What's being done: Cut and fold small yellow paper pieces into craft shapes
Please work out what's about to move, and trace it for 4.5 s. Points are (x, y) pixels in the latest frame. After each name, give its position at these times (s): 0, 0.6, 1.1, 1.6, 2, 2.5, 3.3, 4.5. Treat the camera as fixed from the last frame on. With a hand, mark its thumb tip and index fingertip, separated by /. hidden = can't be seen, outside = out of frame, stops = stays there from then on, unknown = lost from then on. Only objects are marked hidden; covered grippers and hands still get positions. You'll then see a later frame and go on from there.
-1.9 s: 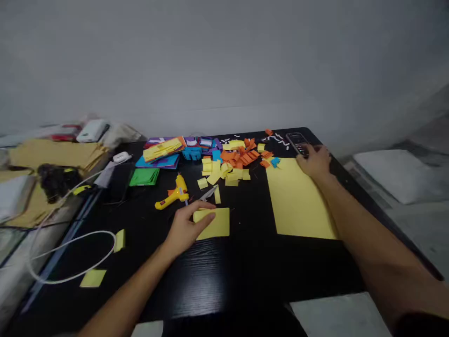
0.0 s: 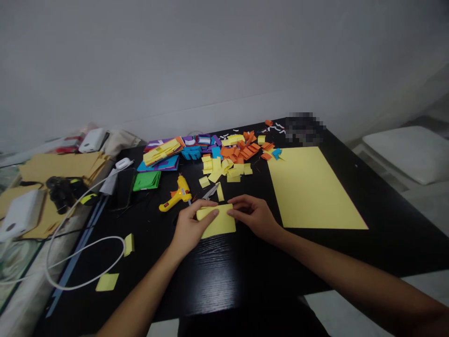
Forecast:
small yellow paper piece: (217, 221) (216, 223) (216, 227) (216, 227) (215, 227) (215, 231) (214, 232) (216, 216)
left hand: (218, 210)/(217, 207) (218, 213)/(217, 208) (219, 216)/(219, 210) (218, 216)/(219, 211) (218, 215)/(218, 210) (217, 218)/(217, 214) (218, 219)/(217, 215) (208, 205)/(204, 199)
right hand: (227, 214)/(228, 205) (227, 217)/(228, 206) (226, 221)/(226, 210) (226, 220)/(225, 210) (227, 220)/(225, 210) (230, 216)/(225, 211) (229, 218)/(226, 215) (230, 209)/(232, 211)

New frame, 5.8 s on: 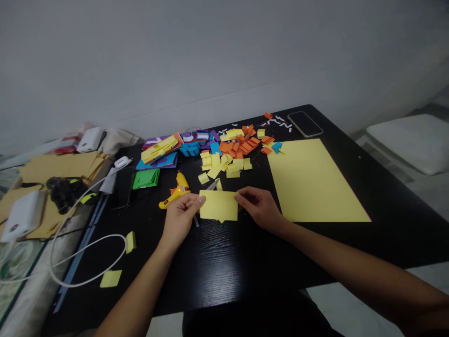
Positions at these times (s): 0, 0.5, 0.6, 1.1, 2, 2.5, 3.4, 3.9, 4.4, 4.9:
small yellow paper piece: (219, 206) (222, 214) (233, 230) (228, 231) (224, 230) (229, 222) (213, 220) (221, 222) (219, 225) (216, 226)
left hand: (207, 197)/(206, 202) (212, 205)/(211, 209) (221, 216)/(218, 223) (217, 210)/(216, 217) (217, 212)/(216, 217) (210, 201)/(212, 198) (205, 201)/(204, 206) (211, 202)/(210, 208) stops
right hand: (232, 198)/(234, 200) (232, 206)/(234, 209) (229, 216)/(231, 216) (229, 210)/(232, 213) (224, 216)/(227, 216) (229, 202)/(232, 206) (230, 203)/(233, 204) (231, 212)/(226, 201) stops

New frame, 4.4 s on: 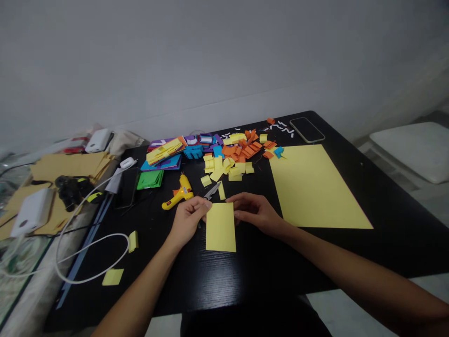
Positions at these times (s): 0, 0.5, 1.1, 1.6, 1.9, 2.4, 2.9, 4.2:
small yellow paper piece: (220, 227) (218, 228) (220, 226) (224, 221) (225, 224) (225, 208) (225, 208) (216, 230)
left hand: (212, 203)/(212, 209) (211, 203)/(211, 208) (211, 203)/(211, 208) (208, 207)/(213, 197) (213, 209)/(213, 205) (217, 207)/(211, 206) (222, 215)/(222, 206) (209, 205)/(208, 211)
right hand: (233, 216)/(227, 203) (232, 217)/(226, 203) (232, 216)/(226, 203) (232, 207)/(229, 199) (230, 208)/(229, 202) (233, 205)/(238, 193) (230, 213)/(229, 204) (232, 210)/(236, 197)

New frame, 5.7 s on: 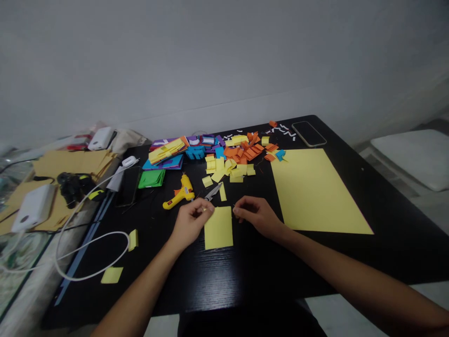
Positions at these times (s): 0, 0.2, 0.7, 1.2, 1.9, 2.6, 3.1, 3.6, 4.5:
small yellow paper piece: (218, 227) (217, 225) (222, 227) (227, 234) (231, 232) (217, 219) (227, 225) (229, 229) (226, 248)
left hand: (217, 208)/(213, 213) (212, 204)/(210, 210) (218, 207)/(215, 213) (225, 214)/(223, 219) (220, 212)/(218, 217) (206, 202)/(205, 207) (210, 202)/(218, 215) (226, 222)/(231, 205) (225, 227)/(221, 233)
right hand: (233, 210)/(235, 213) (233, 207)/(235, 210) (234, 208)/(234, 209) (228, 216)/(229, 219) (232, 214)/(232, 217) (236, 202)/(238, 206) (230, 212)/(233, 211) (229, 215)/(234, 214) (228, 227)/(228, 226)

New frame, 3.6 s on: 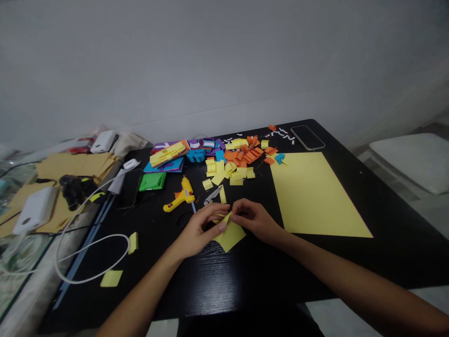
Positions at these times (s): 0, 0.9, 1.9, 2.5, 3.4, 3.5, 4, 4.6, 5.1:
small yellow paper piece: (229, 232) (226, 250) (230, 253) (229, 244) (210, 217) (210, 215) (204, 206) (220, 217) (224, 232)
small yellow paper piece: hidden hidden hidden hidden (245, 224) (245, 223) (246, 216) (245, 211) (245, 211)
left hand: (226, 225)/(231, 208) (225, 230)/(221, 236) (228, 231)/(225, 236) (225, 221)/(221, 229) (208, 203)/(203, 211) (206, 201)/(202, 209) (197, 195)/(194, 200) (211, 207)/(211, 210) (230, 226)/(227, 224)
right hand: (229, 218)/(234, 216) (228, 230)/(228, 229) (228, 233)/(231, 236) (229, 224)/(229, 228) (235, 204)/(238, 211) (235, 204)/(239, 210) (240, 196)/(243, 202) (231, 216)/(232, 208) (235, 220)/(230, 221)

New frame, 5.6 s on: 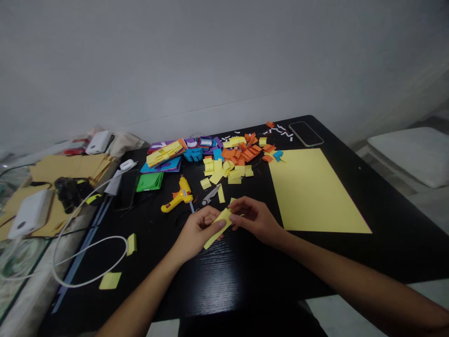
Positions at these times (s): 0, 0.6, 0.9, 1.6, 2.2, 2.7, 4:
small yellow paper piece: (218, 228) (217, 236) (216, 236) (215, 241) (214, 244) (215, 243) (219, 238)
left hand: (228, 221)/(223, 223) (228, 221)/(224, 226) (228, 220)/(225, 224) (227, 220)/(224, 227) (229, 225)/(225, 230) (230, 226)/(225, 233) (224, 215)/(222, 223)
right hand: (229, 217)/(229, 210) (227, 223)/(225, 217) (228, 225)/(227, 218) (227, 228)/(225, 222) (227, 231)/(225, 225) (227, 231)/(227, 227) (228, 218)/(233, 221)

